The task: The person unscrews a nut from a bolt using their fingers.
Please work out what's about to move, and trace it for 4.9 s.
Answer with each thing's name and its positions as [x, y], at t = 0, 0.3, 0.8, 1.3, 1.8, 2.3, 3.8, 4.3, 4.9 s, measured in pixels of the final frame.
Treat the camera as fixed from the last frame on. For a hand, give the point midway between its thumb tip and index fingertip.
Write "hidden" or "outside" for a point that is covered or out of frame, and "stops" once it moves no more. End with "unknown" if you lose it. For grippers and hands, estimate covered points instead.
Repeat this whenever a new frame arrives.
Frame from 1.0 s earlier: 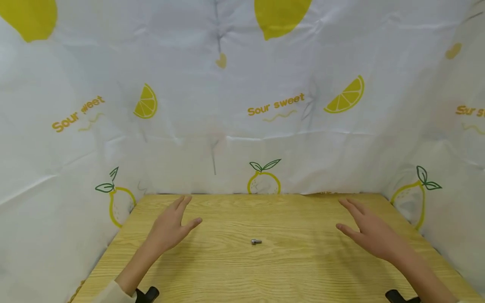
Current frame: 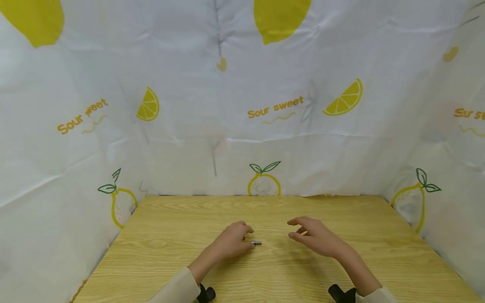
silver metal bolt: [257, 243] [259, 244] [258, 236] [258, 221] [263, 219] stops
small silver nut: [255, 243] [255, 240] [256, 236] [255, 222] [261, 220] [263, 222] stops
left hand: [261, 242] [266, 248] [265, 241] [263, 224] [267, 222] [269, 225] stops
right hand: [294, 229] [291, 229] [289, 229] [279, 222] [277, 224] [271, 227] stops

